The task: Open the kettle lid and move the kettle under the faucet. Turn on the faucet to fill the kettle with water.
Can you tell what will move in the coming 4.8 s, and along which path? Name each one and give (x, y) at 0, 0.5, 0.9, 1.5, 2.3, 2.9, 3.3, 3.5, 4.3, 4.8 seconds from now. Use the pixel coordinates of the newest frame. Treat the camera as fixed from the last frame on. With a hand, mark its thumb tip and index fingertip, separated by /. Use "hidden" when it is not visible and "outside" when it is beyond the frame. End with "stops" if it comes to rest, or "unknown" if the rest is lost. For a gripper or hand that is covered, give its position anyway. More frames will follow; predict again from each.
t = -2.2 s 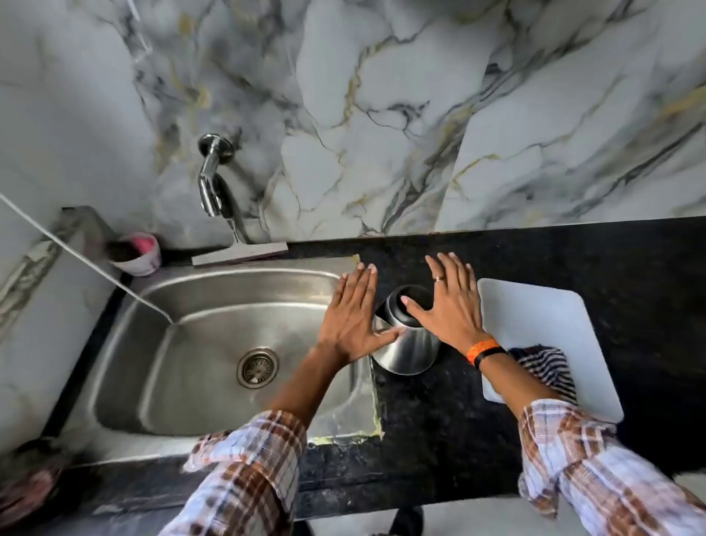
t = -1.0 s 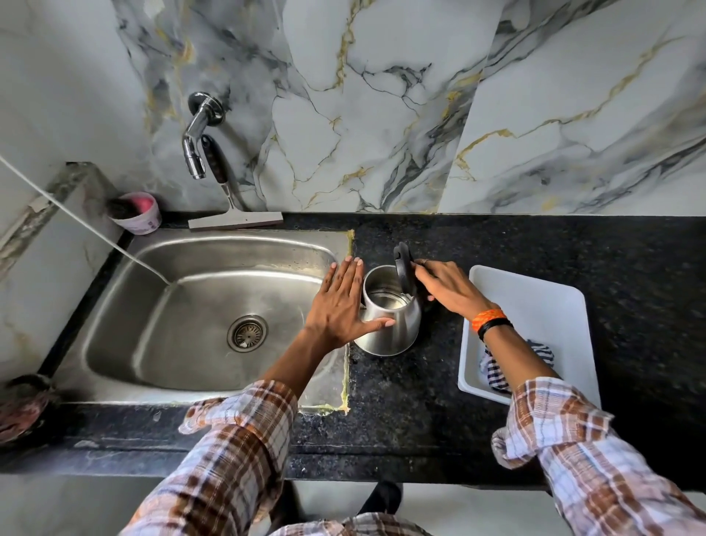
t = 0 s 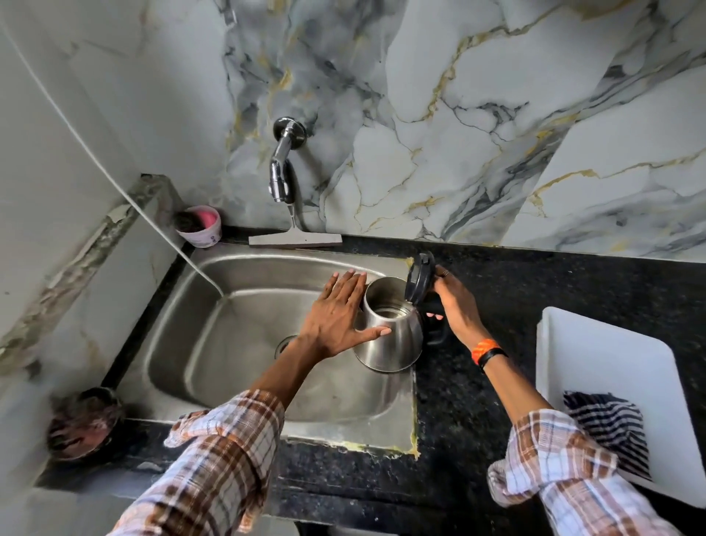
steel kettle with black hinged lid and handle: (392, 328) (298, 257) (283, 242) (282, 239) (286, 247) (285, 245) (274, 236) (274, 236) (272, 236) (268, 236)
left hand: (386, 329)/(361, 272) (288, 237)/(264, 199) (298, 182)/(285, 183) (292, 194)/(298, 185) (283, 263)/(285, 220) (283, 262)/(286, 223) (281, 227)/(278, 199) (280, 194)/(283, 187) (287, 187)/(287, 188) (287, 187)/(287, 190)
right hand: (432, 276)/(418, 281) (334, 214)/(337, 225) (316, 196)/(319, 208) (318, 197)/(322, 211) (319, 201)/(322, 214) (321, 199)/(322, 215) (317, 193)/(320, 211) (316, 193)/(319, 210) (317, 193)/(319, 211) (314, 193)/(308, 206)

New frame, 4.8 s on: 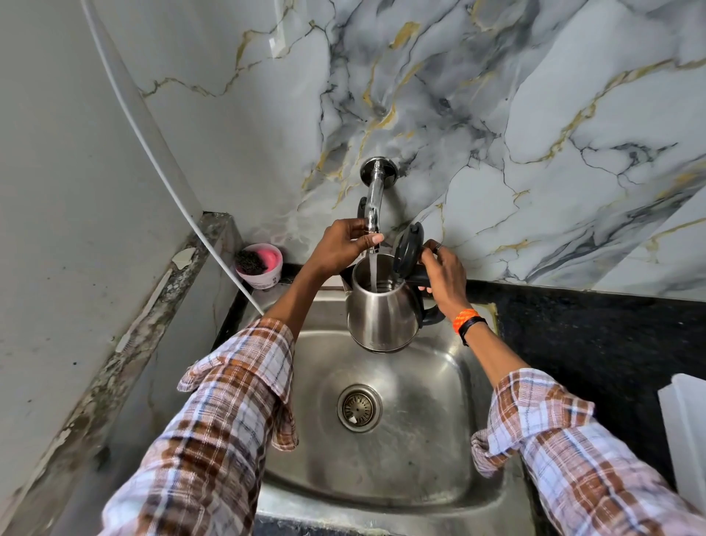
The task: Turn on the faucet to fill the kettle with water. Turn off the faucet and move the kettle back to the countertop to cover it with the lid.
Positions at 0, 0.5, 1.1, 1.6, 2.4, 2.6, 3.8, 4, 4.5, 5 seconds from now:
steel kettle with black hinged lid and handle: (383, 306) (384, 306) (381, 303) (383, 304) (422, 338) (474, 366) (636, 449) (633, 449) (631, 442) (631, 442)
left hand: (382, 237)/(378, 238) (382, 237)/(376, 237) (383, 238)/(376, 238) (391, 236)/(369, 237) (410, 361)/(394, 304) (468, 394)/(443, 325) (669, 495)/(603, 402) (671, 495)/(601, 402) outside outside
right hand: (423, 248)/(413, 262) (424, 247)/(419, 266) (422, 245)/(421, 261) (425, 246)/(420, 259) (477, 284)/(471, 300) (545, 318)/(526, 324) (663, 411)/(668, 395) (652, 415)/(657, 390) outside outside

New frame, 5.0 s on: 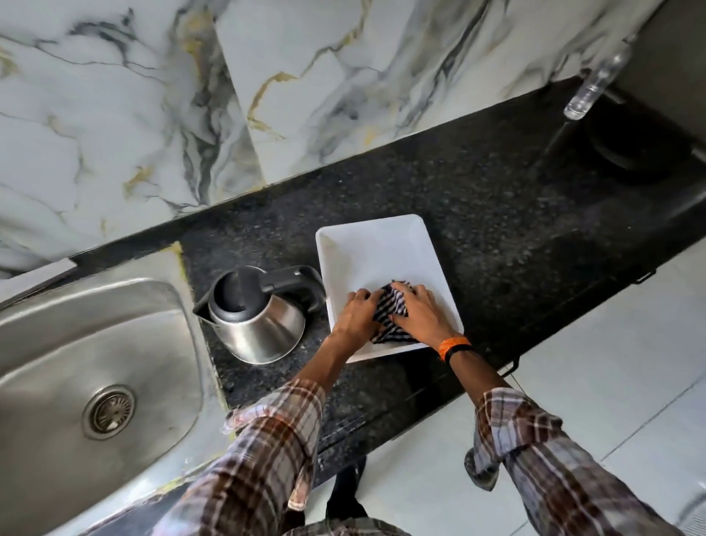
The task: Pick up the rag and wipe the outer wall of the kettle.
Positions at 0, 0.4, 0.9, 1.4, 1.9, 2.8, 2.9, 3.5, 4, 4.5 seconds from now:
dark blue and white checkered rag: (390, 312) (375, 320) (218, 343) (246, 347) (223, 323) (209, 301) (211, 312) (252, 348) (276, 365) (285, 337)
left hand: (378, 324)/(379, 288) (352, 320)/(356, 294) (236, 367)/(200, 341) (254, 349)/(217, 346) (212, 323)/(191, 304) (227, 284)/(245, 270) (224, 287)/(244, 277) (250, 343)/(213, 346) (271, 356)/(224, 360) (243, 315)/(244, 280)
right hand: (393, 317)/(395, 284) (376, 313)/(367, 290) (232, 356)/(225, 327) (248, 268)/(248, 261) (242, 284)/(255, 260) (247, 289)/(252, 267) (247, 290)/(253, 267) (246, 293)/(246, 265) (282, 391)/(287, 371) (256, 360)/(279, 331)

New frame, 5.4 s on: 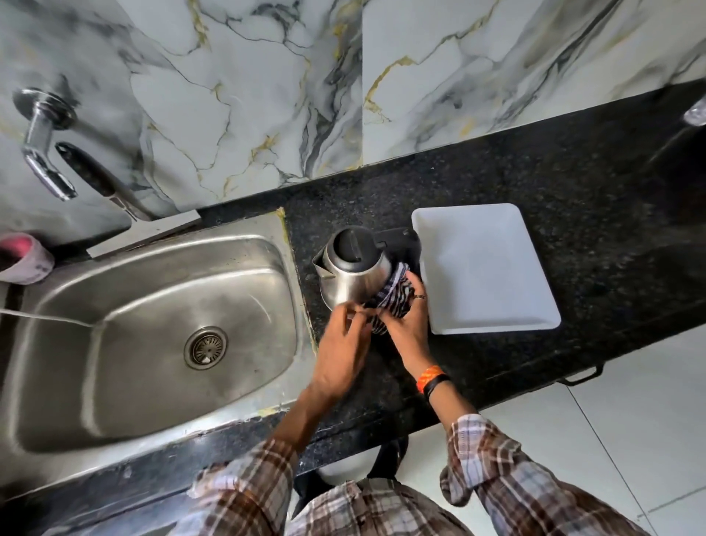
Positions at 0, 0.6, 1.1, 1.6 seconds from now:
dark blue and white checkered rag: (390, 298) (401, 319) (490, 292) (480, 303)
left hand: (371, 326)/(371, 308) (386, 327)/(380, 306) (464, 279)/(465, 266) (469, 304)/(468, 280)
right hand: (375, 313)/(402, 275) (409, 323)/(412, 295) (501, 272)/(512, 250) (488, 305)/(487, 271)

